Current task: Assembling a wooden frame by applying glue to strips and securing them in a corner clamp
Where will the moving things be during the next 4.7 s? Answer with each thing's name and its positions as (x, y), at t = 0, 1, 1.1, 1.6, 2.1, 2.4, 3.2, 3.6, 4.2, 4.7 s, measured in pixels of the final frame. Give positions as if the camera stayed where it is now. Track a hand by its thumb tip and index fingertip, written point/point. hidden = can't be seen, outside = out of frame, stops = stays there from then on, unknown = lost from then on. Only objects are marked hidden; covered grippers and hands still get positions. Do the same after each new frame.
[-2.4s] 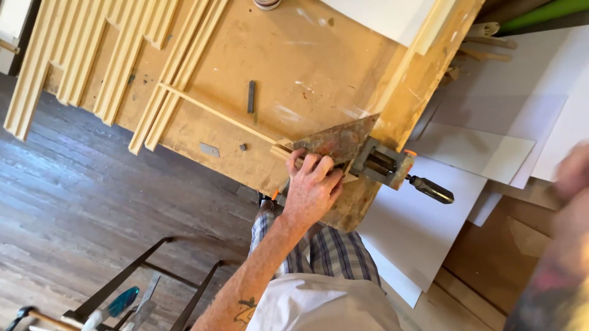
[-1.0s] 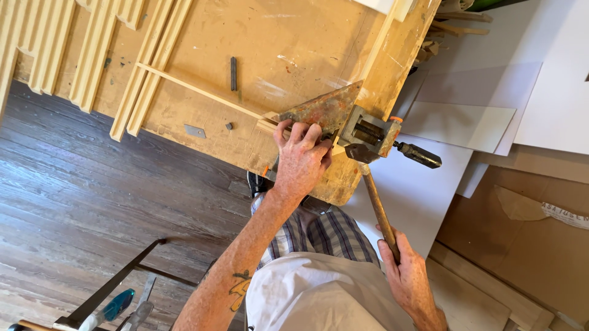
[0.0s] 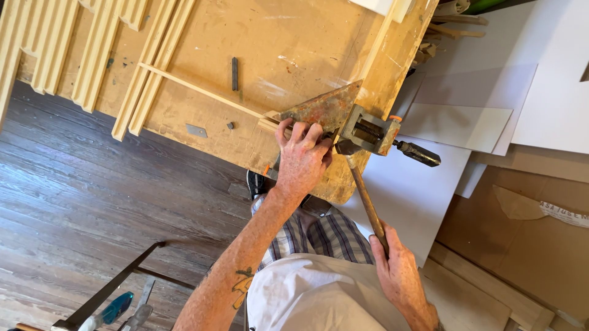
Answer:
wooden-handled hammer: (362, 188) (364, 189) (362, 187) (370, 187) (366, 188) (363, 185) (418, 184) (388, 183) (360, 179) (388, 176)
left hand: (326, 150)/(325, 147) (327, 151)/(324, 148) (327, 150)/(325, 147) (327, 151)/(325, 145) (325, 148)/(323, 151) (326, 148)/(323, 152) (333, 161)/(334, 104) (330, 158)/(333, 104) (324, 160)/(334, 104) (330, 160)/(334, 105)
right hand: (374, 239)/(373, 224) (375, 239)/(374, 225) (374, 239)/(372, 226) (379, 240)/(376, 227) (375, 239)/(373, 225) (374, 239)/(373, 226) (414, 272)/(409, 244) (386, 248)/(386, 235) (367, 236)/(370, 234) (386, 244)/(384, 231)

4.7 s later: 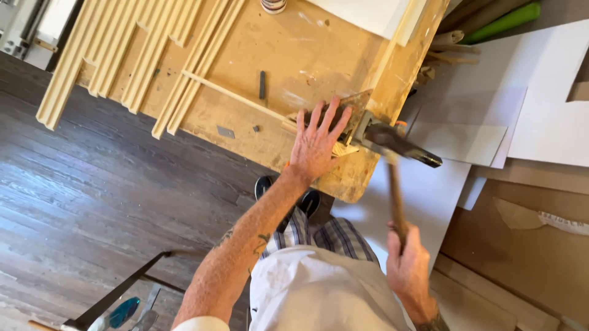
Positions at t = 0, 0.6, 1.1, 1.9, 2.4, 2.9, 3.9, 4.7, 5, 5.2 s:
wooden-handled hammer: (394, 180) (366, 182) (390, 179) outside (463, 15) stops
black clamp screw handle: hidden hidden hidden hidden (291, 205) (293, 206) (285, 219) (289, 224) stops
left hand: (343, 160)/(348, 109) (341, 160)/(350, 108) (342, 161)/(348, 107) (346, 170)/(348, 156) (306, 206)/(296, 211) (302, 211)/(290, 221) (294, 227)/(281, 222) (280, 220)/(292, 231) (293, 230)/(280, 227) (276, 224)/(295, 238)
right hand: (395, 234)/(392, 224) (377, 229)/(382, 230) (395, 229)/(391, 226) outside (467, 11)/(470, 14) (408, 165)/(423, 169) (439, 158)/(429, 181) (427, 173)/(437, 153) (433, 158)/(422, 173) (430, 173)/(435, 160)

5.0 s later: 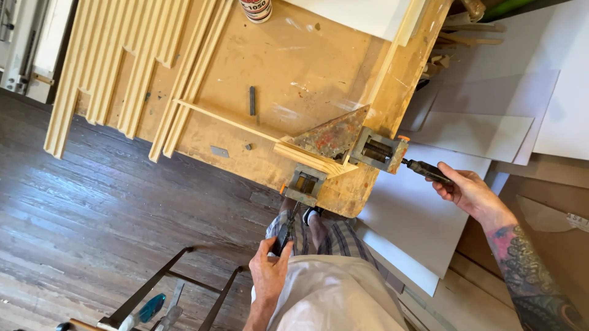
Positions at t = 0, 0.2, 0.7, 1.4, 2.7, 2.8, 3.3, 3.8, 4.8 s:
paint-splattered triangular board: (333, 136) (333, 136) (333, 136) (333, 136) (330, 138) (324, 140) (332, 135) (347, 132) (304, 96)
left hand: (291, 245)/(279, 241) (275, 238)/(295, 252) (290, 246)/(286, 240) (328, 165)/(306, 131) (300, 153)/(271, 147) (301, 154)/(273, 147) (287, 147)/(263, 144) (344, 157)/(339, 115) (323, 142)/(320, 123)
right hand: (439, 165)/(428, 179) (435, 183)/(441, 168) (440, 165)/(433, 177) (436, 175)/(438, 163) (349, 172)/(333, 135) (347, 166)/(323, 132) (355, 158)/(346, 123) (434, 167)/(436, 155) (383, 100)/(368, 90)

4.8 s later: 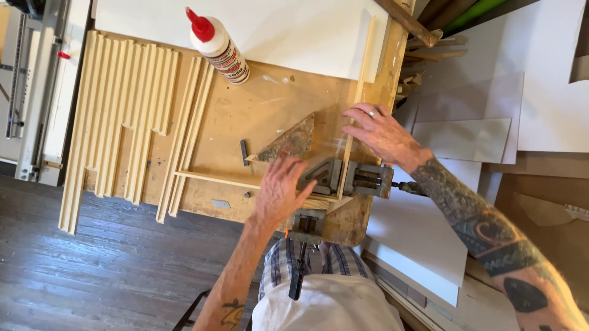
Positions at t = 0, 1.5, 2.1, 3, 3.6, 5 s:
L-shaped joined wooden frame strips: (258, 186) outside outside outside outside (137, 176)
left hand: (314, 183)/(309, 166) outside outside outside outside (124, 275)/(114, 267)
right hand: (362, 135)/(347, 129) outside unknown

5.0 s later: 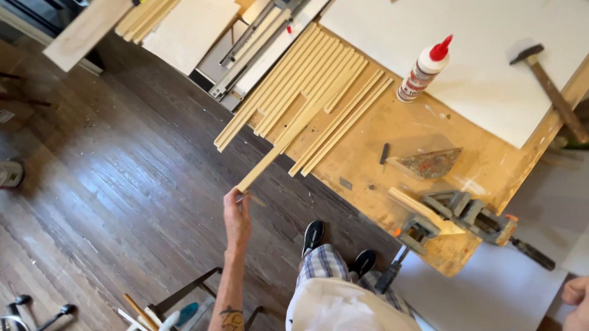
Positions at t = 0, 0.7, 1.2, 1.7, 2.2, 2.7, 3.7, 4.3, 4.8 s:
L-shaped joined wooden frame strips: (293, 131) (323, 120) (328, 112) stops
small gray utility blade: (346, 183) (346, 183) (346, 183) (346, 184) (374, 203) (432, 247) hidden (455, 217) (454, 223)
short wooden molding offcut: (415, 206) (415, 206) (415, 206) (415, 206) (415, 206) (415, 206) (409, 197) stops
left hand: (247, 198)/(242, 189) (275, 178)/(271, 170) (284, 180)/(283, 166) (341, 187)/(343, 182) (367, 211)/(370, 201) (422, 219)/(432, 212) (411, 218)/(428, 210) stops

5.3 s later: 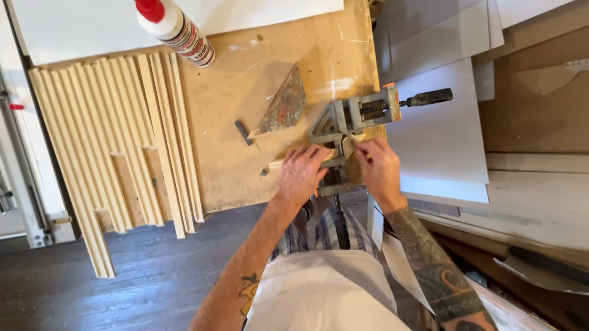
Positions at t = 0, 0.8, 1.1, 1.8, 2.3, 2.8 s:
small gray utility blade: (352, 140) (355, 137) (356, 135) (362, 158) (300, 211) (225, 294)
left hand: (323, 172)/(328, 156) (323, 171)/(327, 155) (322, 170)/(326, 154) (324, 174)/(324, 152) (300, 224)/(297, 218) (172, 307)/(182, 303)
right hand: (351, 152)/(352, 149) (351, 153)/(351, 150) (357, 150)/(356, 149) (363, 166)/(366, 161) (310, 218)/(310, 207) (231, 299)/(231, 285)

